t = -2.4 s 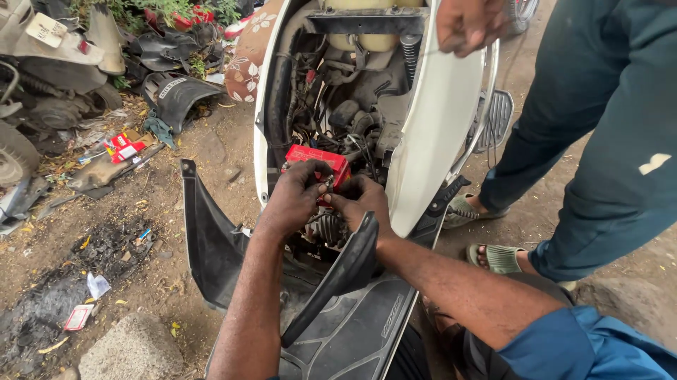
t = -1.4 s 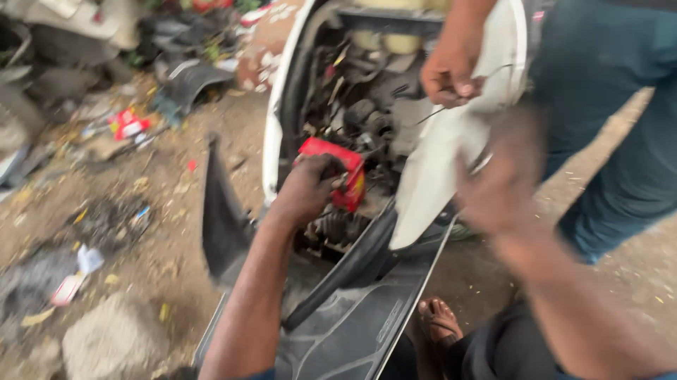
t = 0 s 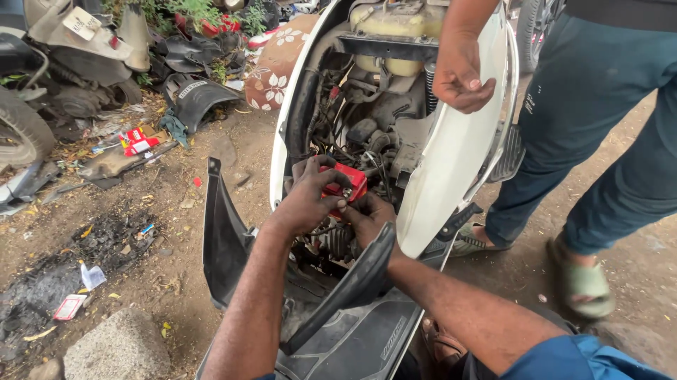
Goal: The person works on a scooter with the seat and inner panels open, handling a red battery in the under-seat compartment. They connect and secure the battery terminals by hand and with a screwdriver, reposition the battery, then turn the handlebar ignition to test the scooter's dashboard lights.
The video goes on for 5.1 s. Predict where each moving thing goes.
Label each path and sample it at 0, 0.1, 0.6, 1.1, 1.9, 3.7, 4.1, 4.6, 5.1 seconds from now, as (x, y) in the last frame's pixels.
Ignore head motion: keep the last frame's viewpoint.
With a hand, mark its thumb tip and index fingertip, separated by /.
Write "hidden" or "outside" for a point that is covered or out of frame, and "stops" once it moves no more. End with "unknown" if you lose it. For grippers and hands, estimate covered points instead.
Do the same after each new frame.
red scooter battery: (345, 186) (345, 185) (345, 188) (346, 197) (345, 197) (364, 196) (333, 197) (335, 204) (333, 210)
left hand: (344, 206)/(345, 186) (345, 204)/(346, 186) (341, 199)/(343, 182) (342, 201)/(343, 182) (350, 201)/(344, 188) (378, 203)/(363, 189) (337, 208)/(323, 192) (348, 208)/(324, 191) (347, 210)/(326, 192)
right hand: (341, 204)/(340, 204) (340, 204)/(340, 204) (350, 216)/(371, 189) (353, 212)/(359, 169) (357, 200)/(362, 201) outside outside (490, 272)/(497, 261) (626, 262)/(623, 265)

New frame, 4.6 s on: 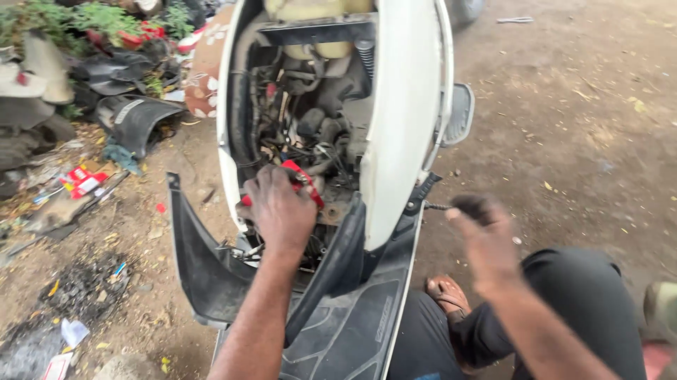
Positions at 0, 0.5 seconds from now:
right hand: (452, 215)/(456, 203) (563, 176)/(561, 179)

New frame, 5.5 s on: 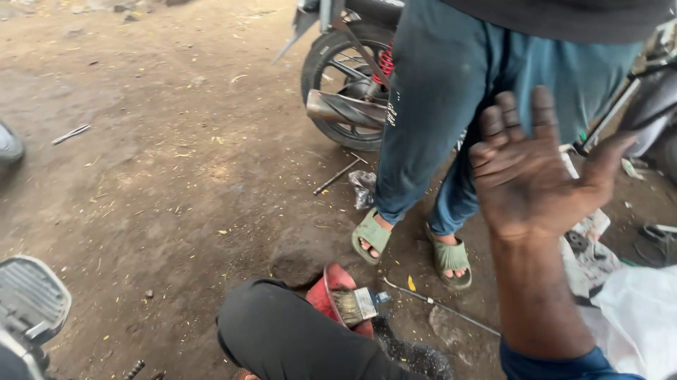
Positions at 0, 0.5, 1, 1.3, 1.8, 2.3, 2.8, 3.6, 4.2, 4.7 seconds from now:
long yellow screwdriver with green handle: hidden (646, 11) (452, 205) (350, 302) (301, 340) (270, 364) outside outside outside outside
right hand: (628, 143)/(526, 106) (661, 116)/(534, 75) (502, 153)/(461, 160) (365, 257)/(345, 255) unknown

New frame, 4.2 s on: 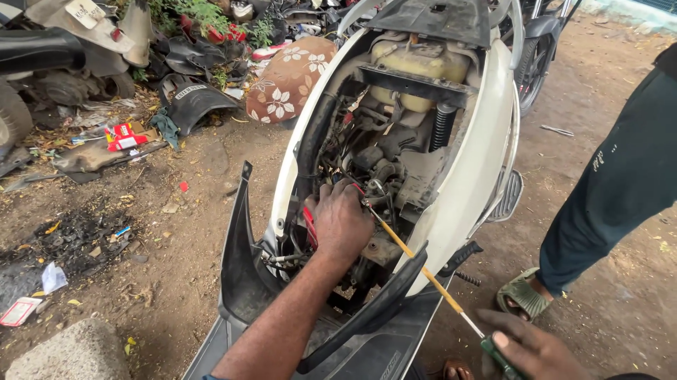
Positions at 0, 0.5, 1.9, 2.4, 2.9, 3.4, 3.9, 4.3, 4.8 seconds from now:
red scooter battery: (334, 207) (334, 209) (340, 207) (347, 209) (341, 209) (342, 219) (334, 221) (333, 222) (331, 211)
long yellow screwdriver with green handle: (444, 293) (439, 290) (436, 292) (441, 287) (443, 289) (453, 286) (444, 279) (450, 271) (450, 268)
left hand: (361, 212)/(355, 196) (361, 210)/(352, 200) (358, 208)/(350, 192) (359, 212)/(355, 180) (366, 212)/(366, 192) (369, 216)/(369, 192) (362, 210)/(361, 192) (359, 212)/(357, 194) (366, 194)/(362, 178)
right hand: (497, 336)/(489, 315) (495, 333)/(501, 323) (474, 351)/(472, 324) (485, 340)/(487, 315) (494, 332)/(478, 326) (492, 342)/(486, 315) (503, 345)/(486, 305) (501, 327)/(478, 283) (504, 309)/(485, 289)

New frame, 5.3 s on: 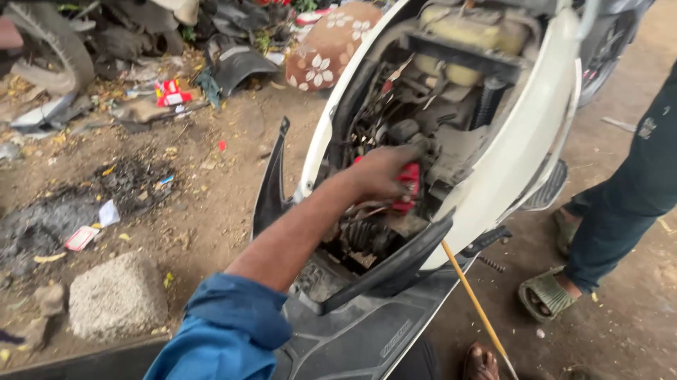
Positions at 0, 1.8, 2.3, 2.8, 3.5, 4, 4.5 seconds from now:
red scooter battery: (398, 184) (385, 193) stops
long yellow screwdriver with green handle: (487, 322) (614, 303) (398, 138) (384, 126) (357, 157) (365, 165) (370, 162)
left hand: (406, 196)/(417, 159) (344, 186)/(335, 190) (353, 178)/(339, 186) (355, 180)/(343, 182) (352, 178)/(343, 188) (355, 179)/(345, 186) (358, 178)/(347, 182)
right hand: (512, 365)/(513, 355) (571, 228)/(565, 221) (388, 149)/(380, 141) (411, 142)/(376, 131) (361, 166)/(353, 159) (366, 173)/(354, 171) (367, 179)/(358, 174)

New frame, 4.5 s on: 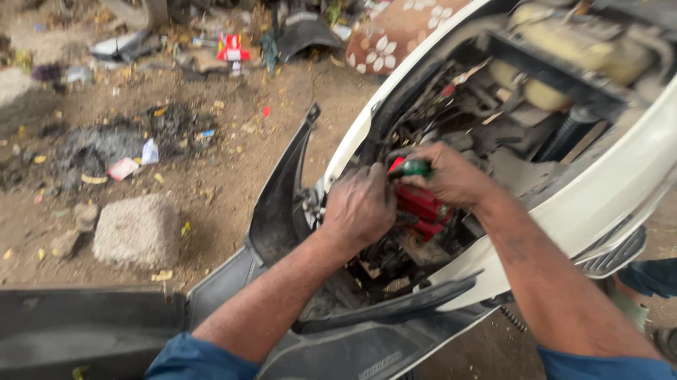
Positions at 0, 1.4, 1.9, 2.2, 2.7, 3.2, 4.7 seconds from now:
left hand: (390, 184)/(377, 185) (389, 190)/(375, 189) (390, 186)/(375, 192) (390, 187)/(376, 185) (389, 185)/(378, 188) (390, 186)/(376, 196) (357, 229)/(347, 229)

